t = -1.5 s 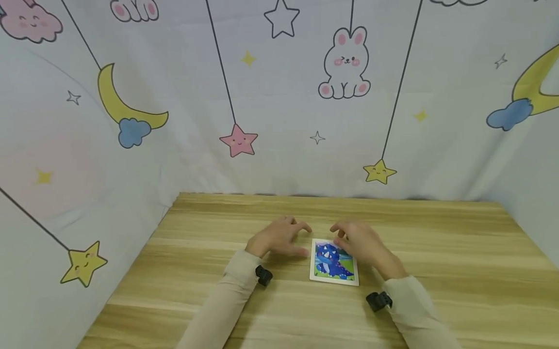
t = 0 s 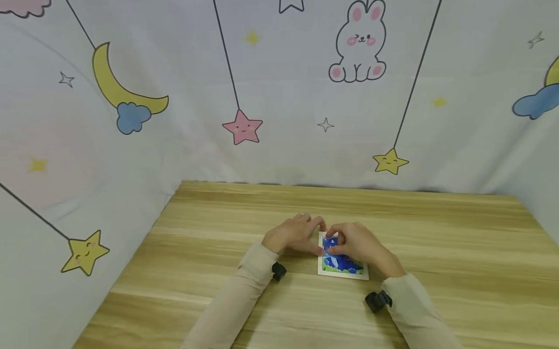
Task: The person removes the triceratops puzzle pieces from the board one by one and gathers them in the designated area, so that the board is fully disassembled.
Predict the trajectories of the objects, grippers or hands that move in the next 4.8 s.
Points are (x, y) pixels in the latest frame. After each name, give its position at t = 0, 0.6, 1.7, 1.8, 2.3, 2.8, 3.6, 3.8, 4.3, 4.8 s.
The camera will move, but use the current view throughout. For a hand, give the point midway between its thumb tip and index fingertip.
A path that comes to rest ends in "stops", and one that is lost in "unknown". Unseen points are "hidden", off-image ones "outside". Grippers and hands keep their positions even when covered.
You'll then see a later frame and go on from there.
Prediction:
pink and blue corner puzzle piece: (330, 242) (330, 242) (363, 233) (369, 233) (381, 240) (382, 243) hidden hidden hidden hidden
right hand: (322, 242) (323, 241) (355, 226) (360, 227) (371, 234) (370, 234) (338, 239) stops

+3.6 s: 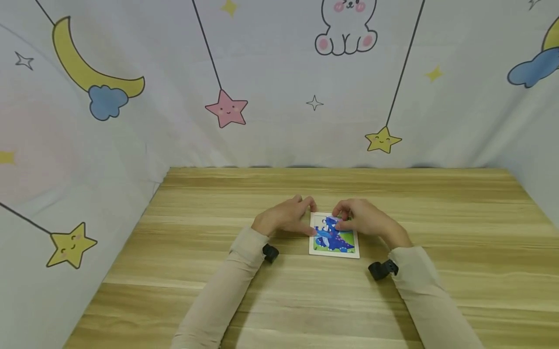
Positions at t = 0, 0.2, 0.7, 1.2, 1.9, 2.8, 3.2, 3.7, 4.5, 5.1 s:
blue dinosaur head puzzle piece: (333, 223) (333, 223) (333, 223) (334, 222) (342, 215) (392, 221) stops
right hand: (329, 220) (329, 221) (330, 224) (331, 222) (342, 212) (384, 214) (387, 218) (368, 213) (337, 225) (339, 221)

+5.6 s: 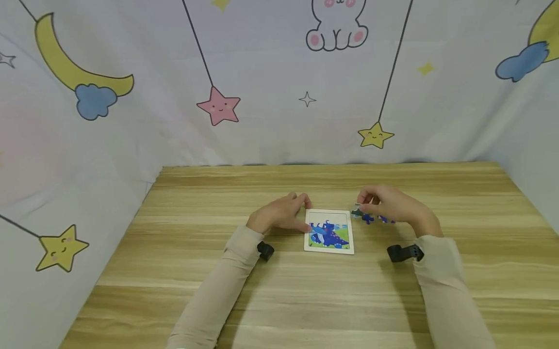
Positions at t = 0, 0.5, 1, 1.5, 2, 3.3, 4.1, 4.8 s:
teal mountain corner puzzle piece: (358, 210) (391, 212) (412, 220) (410, 218) hidden (409, 218) stops
light blue dinosaur snout puzzle piece: (317, 230) (317, 230) (317, 230) (317, 230) (317, 230) (317, 229) (317, 230) (341, 216)
right hand: (353, 207) (383, 205) (400, 211) (395, 206) (353, 203) (317, 229) (313, 229) (336, 218)

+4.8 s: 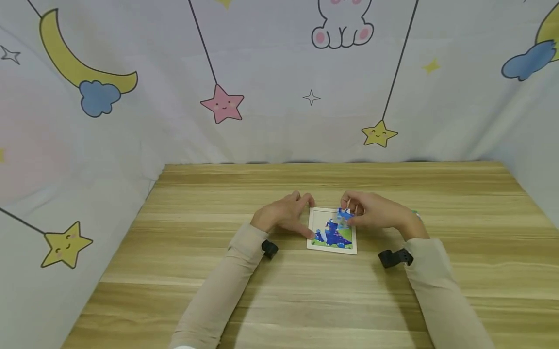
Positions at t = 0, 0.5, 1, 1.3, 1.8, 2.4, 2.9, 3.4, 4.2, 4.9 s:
light blue dinosaur snout puzzle piece: (345, 214) (373, 230) stops
dark blue dinosaur body puzzle piece: (332, 230) (332, 230) (332, 230) (332, 230) (331, 227) (335, 226) (370, 216) (397, 235) stops
right hand: (340, 216) (366, 225) (365, 226) (342, 221) (325, 227) (335, 220) (366, 211) (386, 223) (340, 228) (339, 223)

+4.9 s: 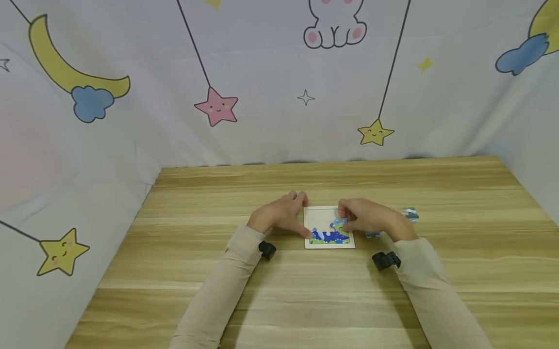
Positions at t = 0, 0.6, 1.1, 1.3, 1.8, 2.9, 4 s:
green and light blue puzzle piece: (338, 224) (339, 224) (345, 218) (367, 215) (409, 219) (419, 233) (419, 233)
right hand: (337, 223) (338, 221) (343, 215) (362, 212) (402, 216) (393, 217) (313, 236)

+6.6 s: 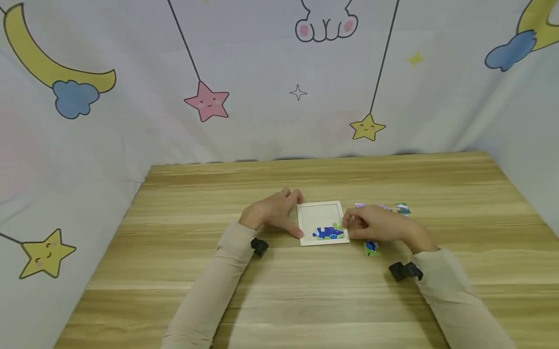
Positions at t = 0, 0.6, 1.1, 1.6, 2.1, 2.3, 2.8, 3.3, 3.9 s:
dark blue dinosaur legs puzzle piece: (324, 233) (323, 234) (325, 232) (325, 232) (329, 231) (339, 228) (378, 238) (393, 249) (394, 249)
right hand: (341, 232) (322, 234) (323, 232) (324, 232) (328, 227) (341, 224) (375, 233) (388, 241) (346, 230)

